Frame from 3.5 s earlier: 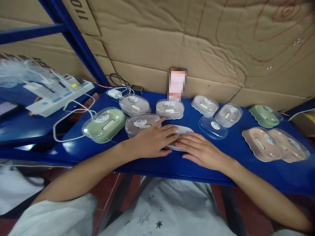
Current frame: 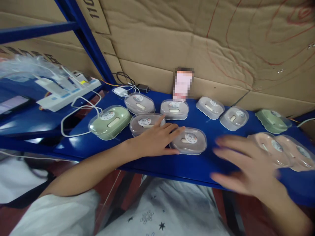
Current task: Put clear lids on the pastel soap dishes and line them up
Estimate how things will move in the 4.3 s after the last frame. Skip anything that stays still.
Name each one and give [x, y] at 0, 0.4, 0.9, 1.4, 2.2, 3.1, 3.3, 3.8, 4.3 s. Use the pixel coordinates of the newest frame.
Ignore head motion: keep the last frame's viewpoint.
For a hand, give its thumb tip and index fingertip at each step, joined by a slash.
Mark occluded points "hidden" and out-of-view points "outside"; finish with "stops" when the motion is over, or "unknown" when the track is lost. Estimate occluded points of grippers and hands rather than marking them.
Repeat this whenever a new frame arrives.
gray soap dish tray: [189, 141] [206, 128] [224, 104] [225, 102] [228, 103] stops
clear lid with sticker: [190, 139] [207, 126] [225, 102] [226, 99] [229, 100] stops
gray soap dish tray: [146, 125] [146, 125] [146, 125] [146, 125] [180, 138] [186, 142] [185, 139] [182, 129] [176, 120]
clear lid with sticker: [146, 122] [146, 122] [146, 122] [146, 122] [181, 134] [178, 105] stops
pink soap dish tray: [270, 148] [270, 148] [270, 148] [270, 148] [218, 140] [215, 135] [216, 132] [227, 134] [227, 147]
clear lid with sticker: [272, 146] [272, 146] hidden hidden [216, 137] [207, 119] stops
left hand: [179, 153]/[185, 130] [181, 152]/[193, 131] [178, 151]/[183, 143] [178, 152]/[183, 145] [175, 147]/[185, 141] [184, 154]/[186, 146] [184, 151]/[187, 146] [171, 124]/[179, 123] [164, 114]/[169, 102]
right hand: [200, 166]/[199, 141] [206, 140]/[207, 119] [222, 113]/[227, 96] [225, 108]/[233, 90] [218, 151]/[211, 140] [209, 143]/[202, 137] [208, 142]/[202, 134] [218, 141]/[214, 129] [201, 155]/[196, 142]

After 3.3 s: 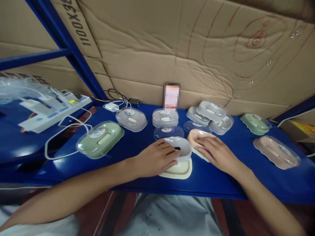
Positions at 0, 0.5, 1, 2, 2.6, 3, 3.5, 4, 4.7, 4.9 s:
gray soap dish tray: [176, 149] [172, 140] [165, 132] stops
pink soap dish tray: [202, 141] [210, 142] [223, 151] stops
gray soap dish tray: [165, 118] [165, 118] [166, 119] [173, 128] [178, 141] [178, 144] [190, 132] [196, 124] [194, 123] [186, 118]
clear lid with sticker: [165, 115] [165, 115] [166, 115] [173, 121] [195, 125] [198, 123] stops
cream soap dish base: hidden hidden hidden hidden hidden hidden [182, 152] [184, 148] [161, 120] [157, 116]
left hand: [177, 162]/[180, 156] [162, 136]/[170, 133] [156, 126]/[160, 114] [168, 142]/[165, 116] [174, 153]/[173, 127] [177, 161]/[174, 132] [174, 148]/[176, 129] [174, 152]/[177, 151] [157, 124]/[160, 121] [146, 122]/[151, 115]
right hand: [199, 149]/[194, 142] [208, 147]/[203, 137] [194, 164]/[188, 150] [191, 145]/[188, 135] [201, 139]/[199, 123] [190, 159]/[185, 140] [200, 144]/[193, 137] [202, 135]/[197, 127] [197, 131]/[193, 128] [186, 124]/[183, 122]

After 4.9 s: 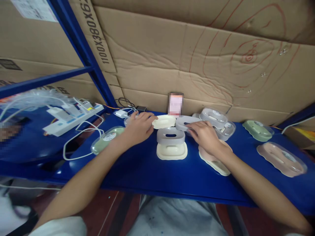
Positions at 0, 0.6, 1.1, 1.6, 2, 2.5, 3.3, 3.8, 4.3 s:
gray soap dish tray: [171, 136] [171, 136] [171, 136] [171, 136] [171, 136] [171, 136] [171, 136] [180, 154] [182, 156]
gray soap dish tray: [189, 123] [194, 128] stops
cream soap dish base: [164, 121] [170, 122] stops
gray soap dish tray: [130, 121] [145, 127] [175, 136] [177, 138] [177, 138] [177, 137] [156, 124] [149, 122] [134, 123]
clear lid with sticker: [130, 119] [145, 124] [174, 132] [174, 132] [155, 112] [152, 118] stops
cream soap dish base: hidden hidden hidden hidden hidden hidden [166, 141] [165, 142] [152, 130]
green soap dish tray: [107, 140] [107, 140] [107, 140] [107, 140] [107, 140] [107, 140] [107, 140] [115, 142] [121, 143]
clear lid with sticker: [108, 137] [108, 137] [108, 137] [108, 137] [108, 137] [108, 137] [108, 137] [113, 139] [118, 140]
left hand: [152, 127]/[157, 121] [145, 134]/[150, 119] [173, 150]/[177, 122] [169, 136]/[176, 125] [155, 118]/[156, 110] [170, 143]/[175, 133] [158, 130]/[160, 125] [141, 127]/[142, 117] [125, 149]/[123, 133]
right hand: [189, 129]/[187, 127] [186, 144]/[182, 142] [175, 157]/[186, 129] [178, 151]/[184, 126] [179, 150]/[184, 137] [181, 146]/[183, 130] [182, 146]/[177, 139] [176, 157]/[171, 145] [160, 160]/[157, 145]

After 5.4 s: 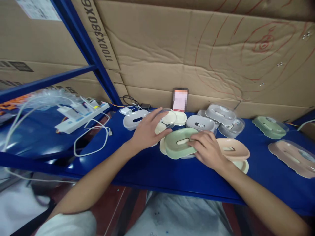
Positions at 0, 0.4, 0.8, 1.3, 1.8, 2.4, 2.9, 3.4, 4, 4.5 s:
gray soap dish tray: [221, 115] [221, 115] [221, 115] [221, 115] [221, 115] [221, 115] [221, 115] [221, 115] [216, 116] [223, 108]
clear lid with sticker: [221, 113] [221, 113] [221, 113] [221, 113] [221, 113] [221, 113] [221, 113] [221, 113] [216, 114] [223, 105]
gray soap dish tray: [189, 155] [189, 155] [189, 155] [189, 155] [189, 155] [189, 155] [195, 160] [181, 149] [177, 131] [178, 131]
green soap dish tray: [181, 142] [186, 139] [189, 134] [185, 137] [185, 133] [167, 117] stops
clear lid with sticker: [165, 121] [162, 127] stops
cream soap dish base: hidden hidden hidden hidden hidden [182, 143] [188, 131] [179, 116] [193, 117] [193, 117]
left hand: [172, 129]/[169, 113] [169, 139]/[171, 125] [163, 140]/[170, 131] [182, 153]/[186, 143] [177, 142]/[180, 139] [162, 122]/[165, 119] [193, 201]/[200, 178] [179, 163]/[182, 158] [172, 144]/[181, 141] [178, 151]/[187, 148]
right hand: [196, 145]/[186, 143] [199, 144]/[191, 143] [202, 141]/[195, 137] [195, 142]/[184, 135] [192, 146]/[175, 142] [188, 147]/[183, 142] [193, 136]/[188, 132] [185, 120]/[181, 116] [211, 117]/[206, 109] [221, 113]/[226, 100]

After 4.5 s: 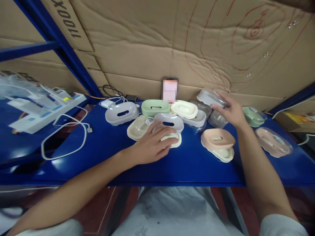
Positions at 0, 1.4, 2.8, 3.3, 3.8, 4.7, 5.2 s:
gray soap dish tray: [213, 100] [172, 126] [234, 107] stops
cream soap dish base: hidden [161, 135] [180, 110] [177, 108] stops
gray soap dish tray: [218, 119] [218, 119] [218, 119] [218, 119] [225, 123] [231, 125] [238, 130]
clear lid with sticker: [222, 116] [222, 116] [222, 116] [222, 116] [226, 120] [231, 122] [225, 117]
left hand: [169, 145]/[179, 141] [173, 143]/[162, 110] [171, 136]/[167, 123] [174, 151]/[179, 149] [175, 155]/[178, 158] [175, 158]/[178, 161] [175, 158]/[178, 161]
right hand: [211, 105]/[216, 92] [179, 140]/[171, 129] [194, 119]/[188, 114] [225, 125]/[221, 114] [223, 125]/[223, 115] [227, 130]/[224, 124] [210, 117]/[205, 108]

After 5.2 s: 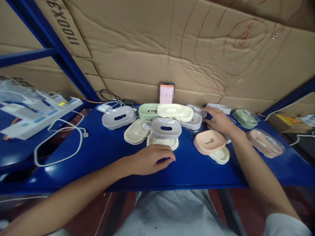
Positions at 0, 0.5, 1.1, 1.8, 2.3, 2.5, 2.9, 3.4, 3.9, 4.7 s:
clear lid with sticker: [219, 119] [212, 111] [230, 121] stops
clear lid with sticker: [196, 111] [196, 111] [198, 111] [200, 112] [210, 114] [214, 115] [214, 115] hidden hidden hidden
pink soap dish tray: [265, 143] [265, 143] [265, 143] [265, 143] [265, 143] [265, 143] [261, 139] [173, 141] [171, 140] [170, 140]
clear lid with sticker: [268, 141] [268, 141] [268, 141] [268, 141] [268, 141] [266, 139] [262, 136] [177, 137] [189, 129] [209, 114]
left hand: [172, 161]/[175, 164] [172, 162]/[175, 165] [172, 163]/[175, 165] [172, 164]/[175, 166] [172, 164]/[174, 166] [172, 164]/[173, 165] [172, 163]/[174, 164] [174, 162]/[163, 119] [174, 160]/[162, 120] [173, 158]/[166, 120]
right hand: [205, 120]/[201, 110] [208, 111]/[205, 107] [201, 124]/[192, 117] [200, 116]/[200, 115] [213, 109]/[210, 103] unknown

